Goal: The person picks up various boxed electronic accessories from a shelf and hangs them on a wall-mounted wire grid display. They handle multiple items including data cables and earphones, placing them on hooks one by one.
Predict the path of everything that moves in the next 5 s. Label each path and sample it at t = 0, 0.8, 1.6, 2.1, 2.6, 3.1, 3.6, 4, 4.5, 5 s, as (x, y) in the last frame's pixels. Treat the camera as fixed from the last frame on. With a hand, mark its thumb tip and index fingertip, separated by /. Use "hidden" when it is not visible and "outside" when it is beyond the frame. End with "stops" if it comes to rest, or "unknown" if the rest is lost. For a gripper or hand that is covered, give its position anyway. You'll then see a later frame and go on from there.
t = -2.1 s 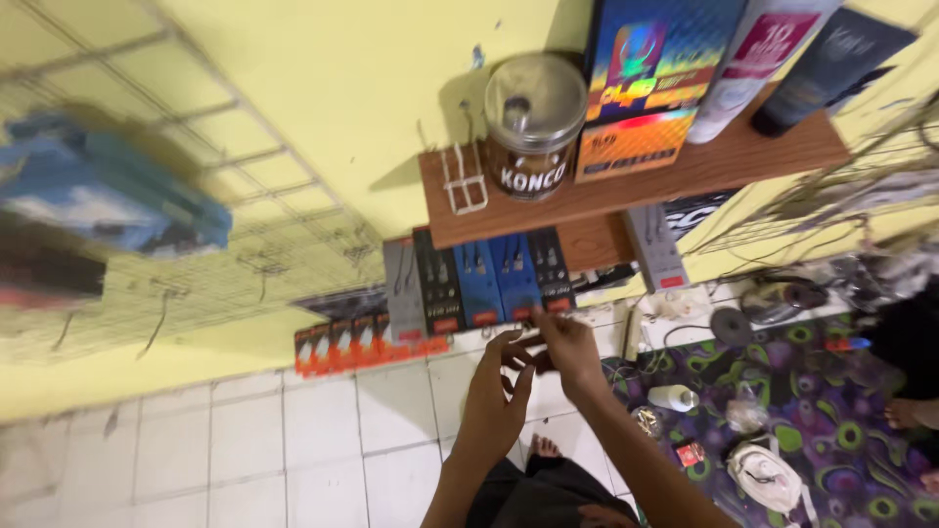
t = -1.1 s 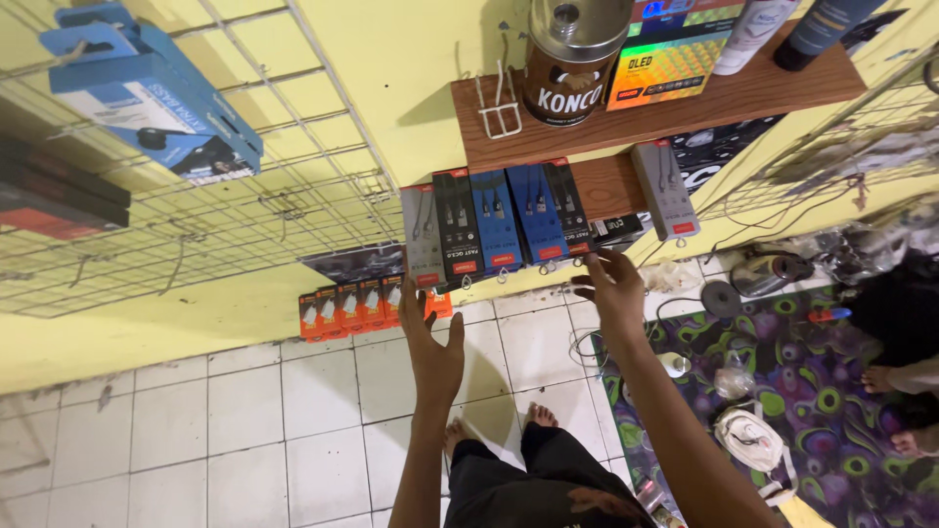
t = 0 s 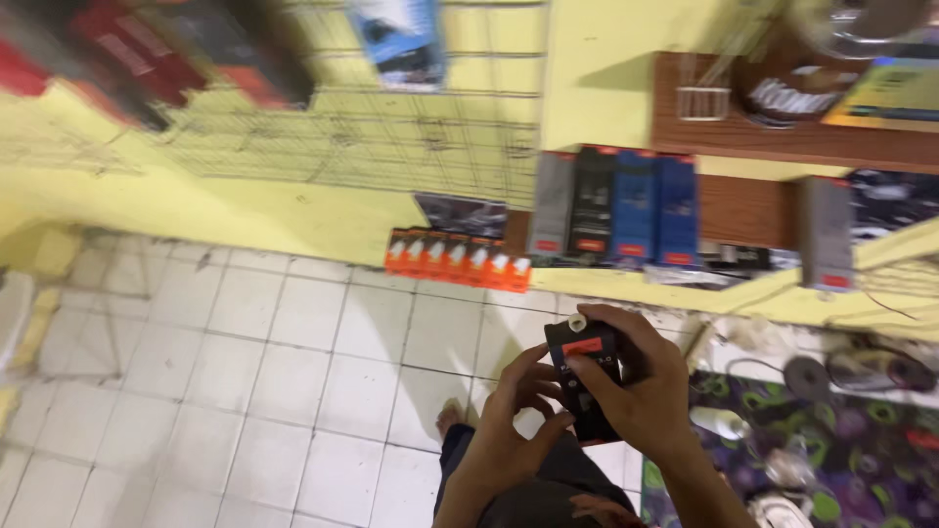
black Fast QC3.0 cable box: (584, 378) outside hidden hidden hidden hidden hidden hidden hidden hidden
dark blue cable box: (676, 210) (676, 210) (676, 210) (676, 210) (676, 210) (676, 210) (744, 188) (707, 294) (362, 394) (147, 333)
left hand: (568, 421)/(546, 346) (47, 200)/outside outside (5, 53)/outside (435, 347)/(462, 326) (593, 302)/(612, 251) (645, 296)/(655, 251) (615, 352)/(587, 284) (394, 418)/(334, 357) (187, 351)/(139, 292)
right hand: (574, 364)/(586, 313) outside unknown

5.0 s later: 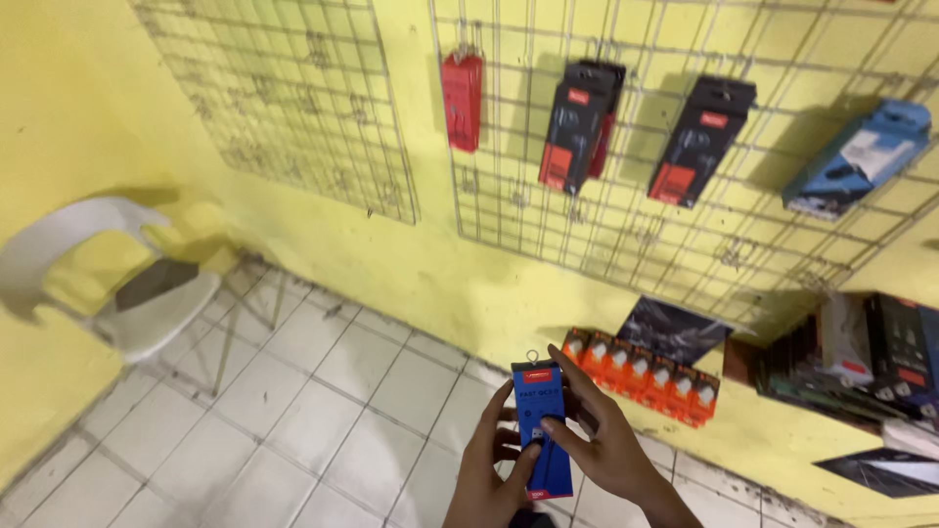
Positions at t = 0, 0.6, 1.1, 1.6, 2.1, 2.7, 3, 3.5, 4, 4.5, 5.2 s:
dark blue cable box: (541, 430) (465, 24) outside outside stops
left hand: (537, 452)/(512, 382) (463, 53)/outside outside outside (581, 281)/(608, 258) outside/(938, 524) outside (922, 509)/(925, 501) outside/(934, 441) outside outside
right hand: (545, 426)/(554, 352) (482, 28)/outside outside outside (641, 326)/(666, 318) outside outside outside outside outside outside

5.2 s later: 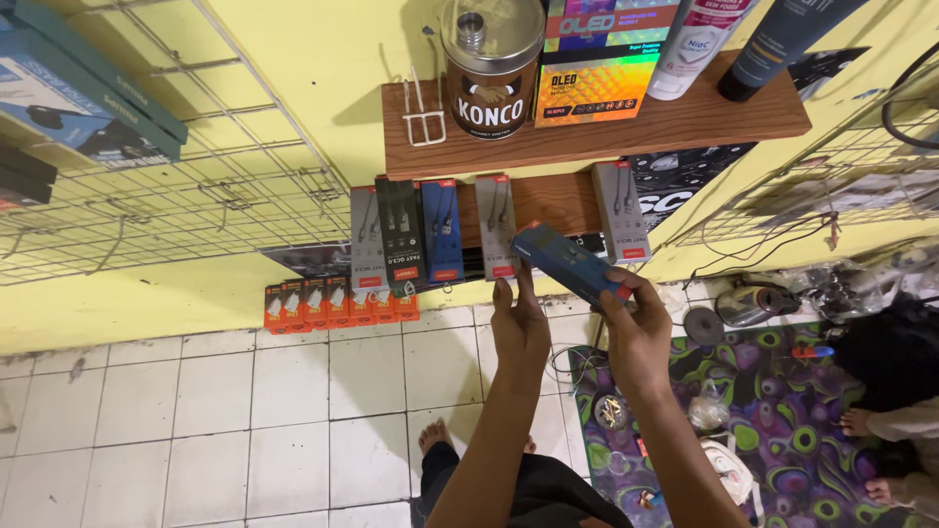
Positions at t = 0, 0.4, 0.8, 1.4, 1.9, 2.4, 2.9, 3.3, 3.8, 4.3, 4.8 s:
lighter blue cable box: (572, 267) (570, 280) (530, 327) (171, 454) outside outside outside outside outside hidden hidden
grey cable box: (496, 226) (487, 227) (459, 200) stops
left hand: (497, 276)/(513, 250) (494, 283)/(506, 262) (491, 343)/(514, 320) (204, 465)/(147, 432) outside unknown
right hand: (608, 295)/(610, 275) (606, 307)/(628, 261) (563, 318)/(558, 263) (139, 447)/(94, 388) outside unknown

